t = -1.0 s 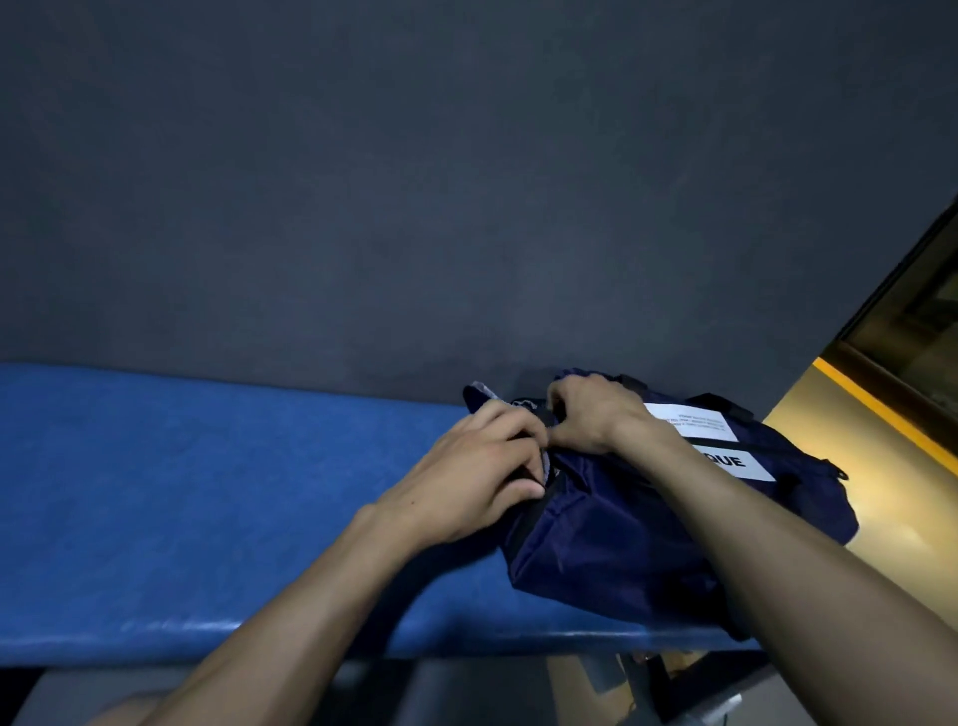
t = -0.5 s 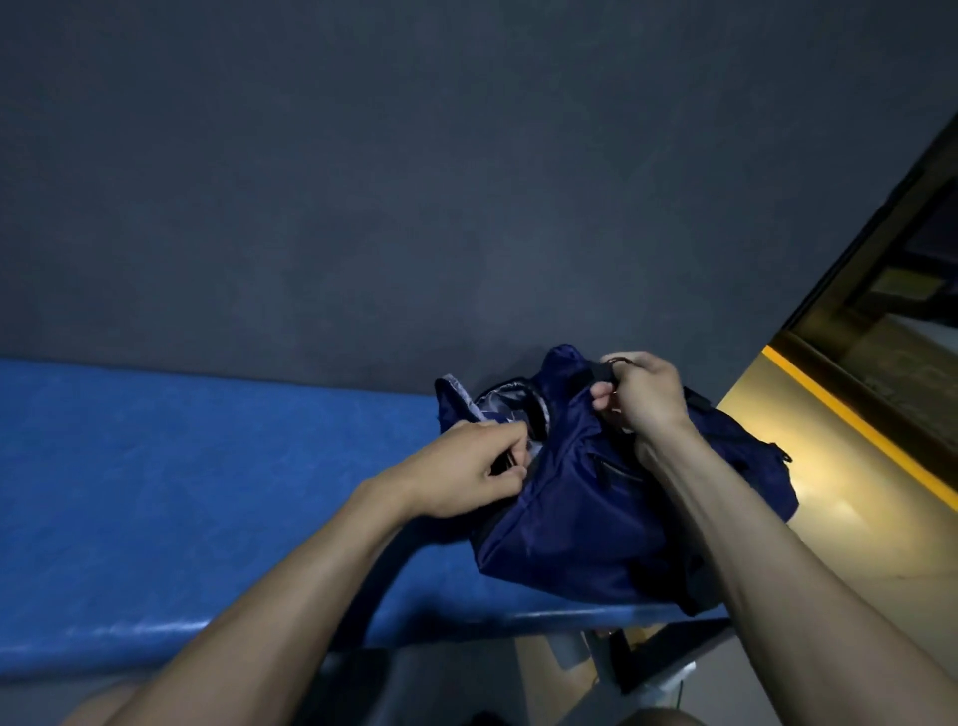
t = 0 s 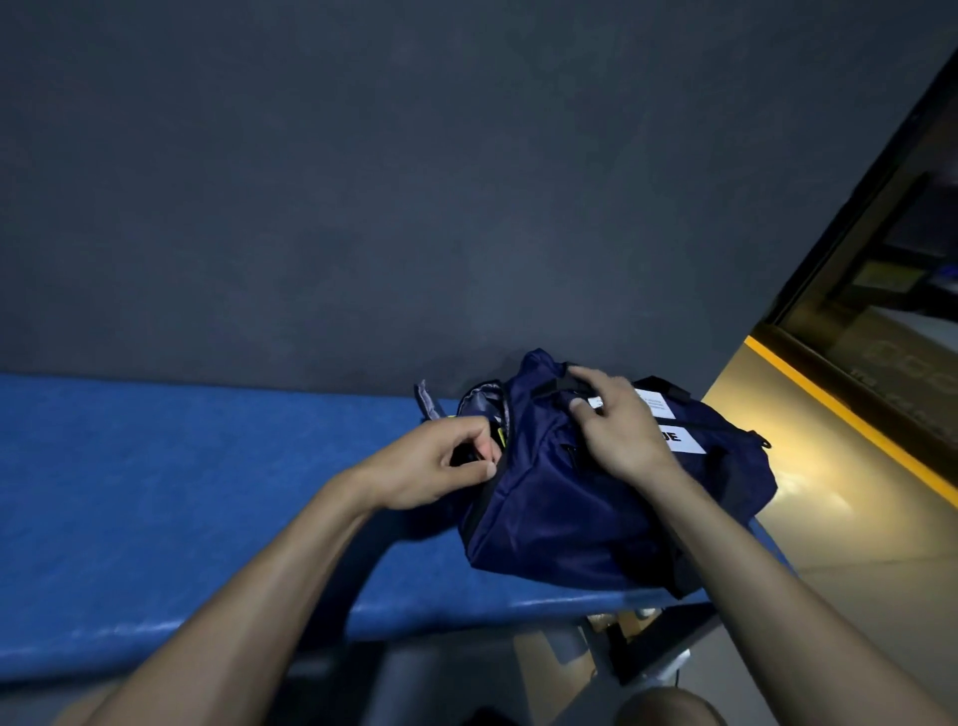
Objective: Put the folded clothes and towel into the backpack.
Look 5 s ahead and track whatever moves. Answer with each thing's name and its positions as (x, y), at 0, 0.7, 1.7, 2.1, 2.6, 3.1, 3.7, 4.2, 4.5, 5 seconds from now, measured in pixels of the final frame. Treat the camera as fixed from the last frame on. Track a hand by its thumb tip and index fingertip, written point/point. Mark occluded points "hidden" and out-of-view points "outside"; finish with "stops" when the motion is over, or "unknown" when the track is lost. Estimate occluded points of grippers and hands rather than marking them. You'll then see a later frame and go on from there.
navy blue duffel bag: (606, 472) (615, 473) (596, 453) (594, 446) (532, 440) (548, 449) (550, 451) (550, 453) (548, 454) (478, 454)
left hand: (493, 466)/(480, 463) (507, 454)/(498, 456) (469, 369)/(456, 376) (434, 402)/(434, 406) (346, 345)/(353, 339) (456, 449)/(451, 413) (443, 438)/(447, 423) (448, 437)/(449, 428) (458, 433)/(455, 427) (300, 368)/(329, 354)
right hand: (577, 402)/(567, 376) (492, 478)/(520, 515) (487, 391)/(513, 403) (483, 367)/(505, 379) (508, 390)/(505, 387) (529, 454)/(533, 430) (454, 437)/(468, 443) (498, 436)/(505, 450) (596, 450)/(601, 471) (679, 459)/(684, 484)

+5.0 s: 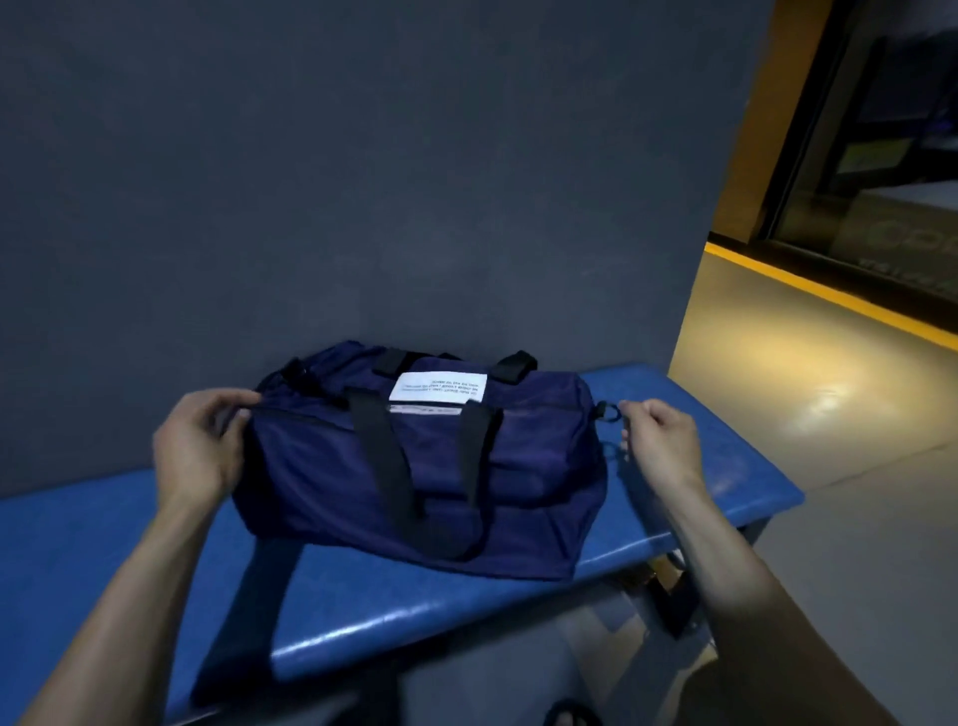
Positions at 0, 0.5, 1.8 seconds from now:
navy blue duffel bag: (422, 457) (420, 471) (398, 493)
left hand: (238, 421)/(260, 401) (581, 491)/(560, 441) (227, 441)/(187, 408)
right hand: (625, 408)/(631, 431) (585, 423)/(575, 427) (504, 367)/(522, 352)

